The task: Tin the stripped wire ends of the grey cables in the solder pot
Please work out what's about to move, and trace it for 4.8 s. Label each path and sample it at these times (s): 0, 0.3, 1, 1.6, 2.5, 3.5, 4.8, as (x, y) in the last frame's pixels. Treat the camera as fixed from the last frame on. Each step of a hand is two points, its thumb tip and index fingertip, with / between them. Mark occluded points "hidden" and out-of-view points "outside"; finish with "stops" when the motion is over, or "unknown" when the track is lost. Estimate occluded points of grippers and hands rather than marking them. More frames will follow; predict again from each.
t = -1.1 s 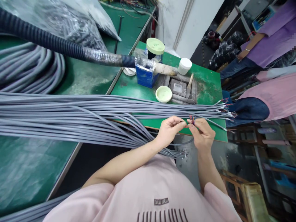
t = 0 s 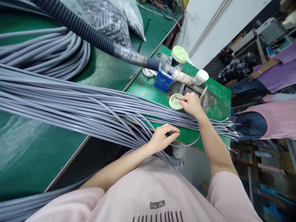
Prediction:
grey cable with stripped wire ends: (195, 141) (201, 138) (200, 136) (202, 136) (199, 143) (195, 141) (183, 154)
left hand: (179, 134)/(180, 134) (178, 134)/(180, 134) (177, 134)/(179, 133) (178, 133)/(180, 133) (185, 127)/(184, 118) (187, 136)/(190, 135) (182, 137)/(183, 141)
right hand: (181, 101)/(181, 106) (196, 95)/(196, 100) (198, 97)/(197, 99) (198, 97)/(198, 101) (193, 116)/(192, 120) (188, 141)/(184, 142) (190, 130)/(184, 124)

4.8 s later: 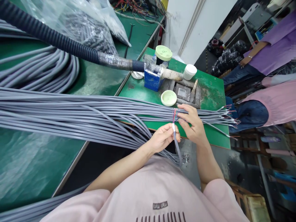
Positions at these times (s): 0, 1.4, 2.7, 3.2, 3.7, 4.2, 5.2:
grey cable with stripped wire ends: (177, 144) (201, 111) (205, 102) (205, 139) (190, 143) (189, 145) (186, 144)
left hand: (173, 128)/(176, 132) (180, 152)/(186, 146) (178, 130)/(182, 118) (183, 122)/(188, 125) (189, 134)/(188, 140) (190, 136)/(188, 143) (187, 134)/(184, 140)
right hand: (180, 121)/(174, 116) (177, 90)/(176, 90) (194, 82)/(193, 84) (195, 127)/(194, 120) (188, 146)/(186, 141) (188, 147)/(184, 144) (185, 146)/(182, 144)

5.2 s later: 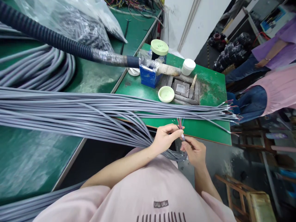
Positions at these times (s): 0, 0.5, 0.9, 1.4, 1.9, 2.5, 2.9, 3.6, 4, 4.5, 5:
grey cable with stripped wire ends: (184, 140) (181, 140) (185, 140) (184, 156) hidden hidden hidden hidden hidden hidden hidden
grey cable with stripped wire ends: (218, 126) (218, 126) (218, 126) (218, 126) (197, 125) (180, 139) (184, 140) (185, 142) (182, 139) (190, 130) (193, 127)
left hand: (183, 130)/(181, 136) (178, 124)/(175, 127) (176, 123)/(175, 125) (177, 116)/(179, 112) (184, 127)/(182, 125) (176, 124)/(173, 127) (183, 128)/(179, 129) (182, 126)/(178, 129) (176, 119)/(176, 120) (166, 123)/(167, 120) (166, 122)/(168, 120)
right hand: (183, 143)/(180, 140) (181, 143)/(178, 141) (185, 143)/(182, 141) (190, 161)/(188, 163) (222, 132)/(216, 123) (181, 149)/(175, 144) (184, 141)/(181, 135) (181, 132)/(182, 123) (179, 116)/(175, 117) (169, 91)/(171, 96) (176, 86)/(178, 91)

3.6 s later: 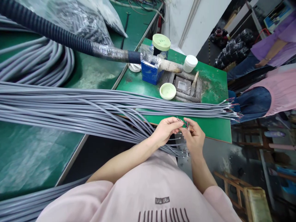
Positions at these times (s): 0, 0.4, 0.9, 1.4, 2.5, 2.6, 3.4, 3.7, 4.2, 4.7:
grey cable with stripped wire ends: (187, 139) (182, 136) (189, 127) (192, 123) (195, 122) (195, 122) (187, 133) (184, 140) (183, 139) (178, 144)
left hand: (185, 123)/(180, 126) (179, 116)/(179, 117) (168, 120)/(169, 117) (168, 119)/(169, 118) (168, 120)/(169, 119) (168, 120)/(169, 119) (175, 119)/(176, 114) (178, 117)/(177, 118) (180, 123)/(186, 127) (182, 133)/(183, 138)
right hand: (183, 129)/(184, 121) (182, 113)/(178, 114) (171, 88)/(173, 93) (179, 83)/(180, 89) (190, 85)/(190, 89) (190, 85)/(190, 89) (184, 109)/(185, 116) (179, 118)/(179, 124) (180, 128)/(178, 137) (181, 131)/(179, 126)

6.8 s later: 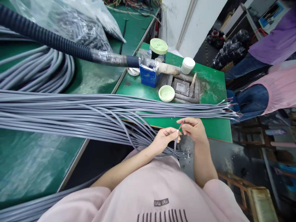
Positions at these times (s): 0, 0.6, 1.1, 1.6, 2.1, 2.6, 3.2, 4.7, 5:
grey cable with stripped wire ends: (176, 143) (170, 141) (171, 141) (175, 141) (176, 140) (224, 120) (203, 102) (205, 91) (204, 90)
left hand: (179, 133)/(180, 135) (174, 126)/(176, 129) (174, 127)/(176, 129) (179, 130)/(177, 131) (172, 122)/(173, 123) (184, 160)/(188, 146) (174, 141)/(181, 132) (172, 131)/(178, 119) (173, 130)/(177, 117)
right hand: (180, 125)/(177, 123) (180, 124)/(179, 125) (181, 124)/(179, 124) (179, 120)/(178, 123) (180, 131)/(175, 125) (210, 91)/(201, 90) (174, 77)/(172, 82) (194, 68)/(191, 74) (193, 70)/(190, 75)

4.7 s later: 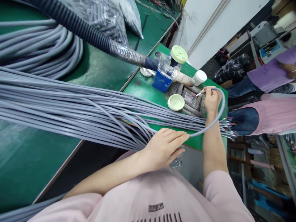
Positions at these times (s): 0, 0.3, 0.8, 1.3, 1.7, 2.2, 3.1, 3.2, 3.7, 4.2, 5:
grey cable with stripped wire ends: (220, 113) (218, 112) (218, 111) (217, 104) (212, 98) (233, 106) (187, 159) (186, 159) (184, 160) (183, 159) (184, 162)
left hand: (183, 149)/(191, 137) (183, 147)/(190, 135) (184, 145)/(190, 133) (186, 139)/(192, 129) (186, 133)/(191, 123) (189, 138)/(195, 128) (191, 150)/(184, 159) (191, 150)/(184, 160) (188, 149)/(181, 159) (188, 147)/(179, 148) (185, 142)/(179, 144)
right hand: (209, 86)/(204, 90) (207, 87)/(202, 90) (207, 87)/(203, 91) (208, 82)/(204, 89) (201, 81)/(199, 87) (212, 84)/(206, 87) (184, 157)/(180, 165) (183, 157)/(178, 165) (180, 158)/(176, 165) (179, 157)/(174, 164) (181, 156)/(175, 163)

